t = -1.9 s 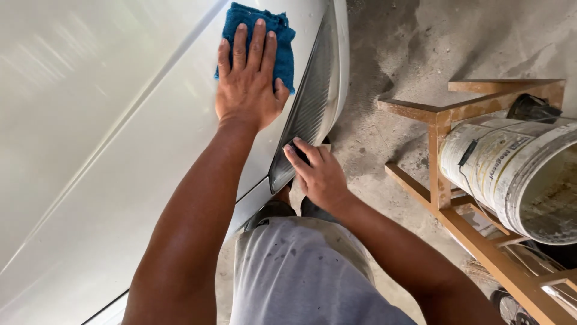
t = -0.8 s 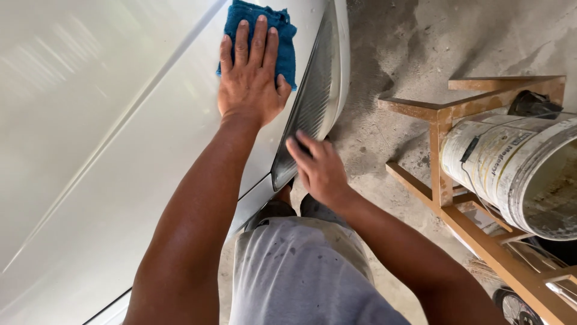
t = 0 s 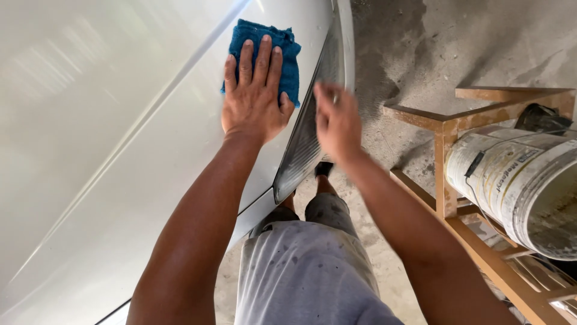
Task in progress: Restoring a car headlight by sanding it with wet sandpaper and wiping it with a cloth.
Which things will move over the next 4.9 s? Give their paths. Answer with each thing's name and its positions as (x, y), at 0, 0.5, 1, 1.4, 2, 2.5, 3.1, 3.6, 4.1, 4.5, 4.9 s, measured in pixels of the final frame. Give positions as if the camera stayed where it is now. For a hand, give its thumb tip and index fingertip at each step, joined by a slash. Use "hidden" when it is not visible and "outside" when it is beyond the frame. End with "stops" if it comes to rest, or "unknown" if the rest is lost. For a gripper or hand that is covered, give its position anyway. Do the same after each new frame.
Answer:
blue cloth: (263, 61) (262, 60) (263, 61) (262, 60) (263, 59) (263, 60) (264, 60) (265, 61) (290, 109) (322, 117) (341, 20)
dark sandpaper block: (315, 132) (321, 113) (333, 79) (342, 55) (346, 86) (339, 92) (339, 72) (354, 106) (368, 140) (381, 168) (410, 150)
left hand: (282, 95)/(275, 47) (282, 95)/(275, 46) (284, 95)/(274, 47) (282, 95)/(275, 45) (282, 95)/(275, 46) (282, 95)/(275, 46) (283, 96)/(276, 46) (284, 95)/(277, 46) (301, 145)/(309, 106) (331, 154)/(341, 117) (353, 66)/(353, 33)
right hand: (320, 111)/(317, 84) (320, 115)/(316, 93) (313, 142)/(309, 119) (337, 54)/(337, 34) (347, 69)/(345, 53) (340, 82)/(341, 64) (337, 74)/(334, 52) (327, 108)/(322, 81) (348, 170)/(345, 153) (380, 156)/(380, 140) (409, 152)/(405, 137)

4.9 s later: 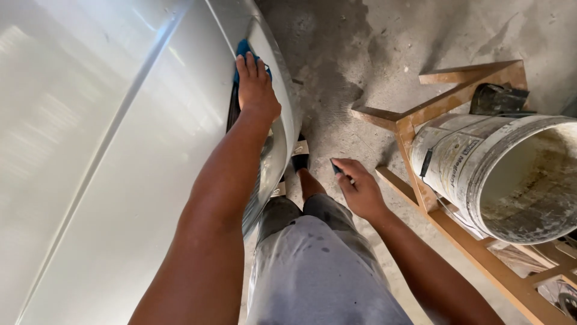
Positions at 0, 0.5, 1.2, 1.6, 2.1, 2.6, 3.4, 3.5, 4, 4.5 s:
blue cloth: (250, 63) (270, 181) (220, 134) stops
dark sandpaper block: (339, 172) (334, 177) (263, 187) (264, 160) (262, 145) (259, 120) (273, 159) (282, 136) (281, 142) (270, 156)
left hand: (274, 101)/(267, 71) (262, 216)/(270, 197) (235, 158)/(226, 121) stops
right hand: (338, 175)/(333, 160) (332, 177)/(327, 162) (263, 188)/(260, 173) (266, 162)/(263, 144) (264, 144)/(260, 127) (260, 114)/(255, 97) (273, 161)/(270, 145) (281, 133)/(279, 119) (280, 142)/(279, 128) (272, 159)/(265, 142)

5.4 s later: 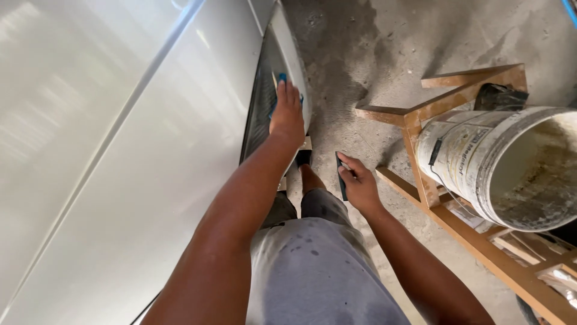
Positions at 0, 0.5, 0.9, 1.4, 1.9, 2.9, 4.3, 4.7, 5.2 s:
blue cloth: (284, 90) (272, 161) (270, 205) (385, 232) (457, 165) outside hidden hidden hidden
dark sandpaper block: (342, 177) (328, 186) (332, 214) (399, 214) (488, 157) outside hidden hidden hidden
left hand: (300, 125)/(297, 97) (276, 190)/(284, 167) (263, 199)/(265, 184) (395, 266)/(391, 209) (461, 173)/(463, 132) outside unknown
right hand: (339, 169)/(338, 154) (332, 175)/(326, 162) (342, 206)/(330, 184) (400, 217)/(405, 181) (492, 159)/(497, 113) outside unknown

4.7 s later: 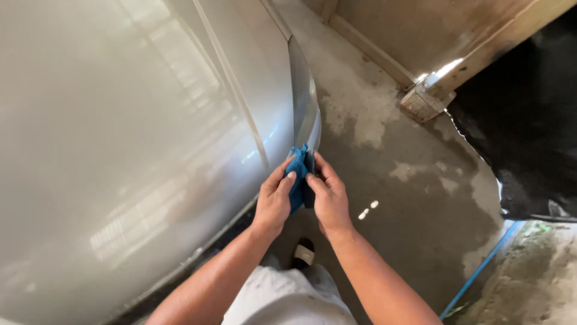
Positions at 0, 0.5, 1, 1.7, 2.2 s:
blue cloth: (297, 176) (321, 110) (305, 64) (290, 50) (298, 116)
dark sandpaper block: (310, 179) (332, 113) (335, 69) (363, 63) (353, 67)
left hand: (293, 178)/(296, 160) (319, 107)/(318, 93) (309, 77)/(303, 65) (304, 63)/(297, 51) (306, 131)/(300, 114)
right hand: (311, 174)/(311, 152) (333, 107)/(328, 91) (335, 64)/(328, 53) (362, 58)/(353, 53) (352, 63)/(342, 58)

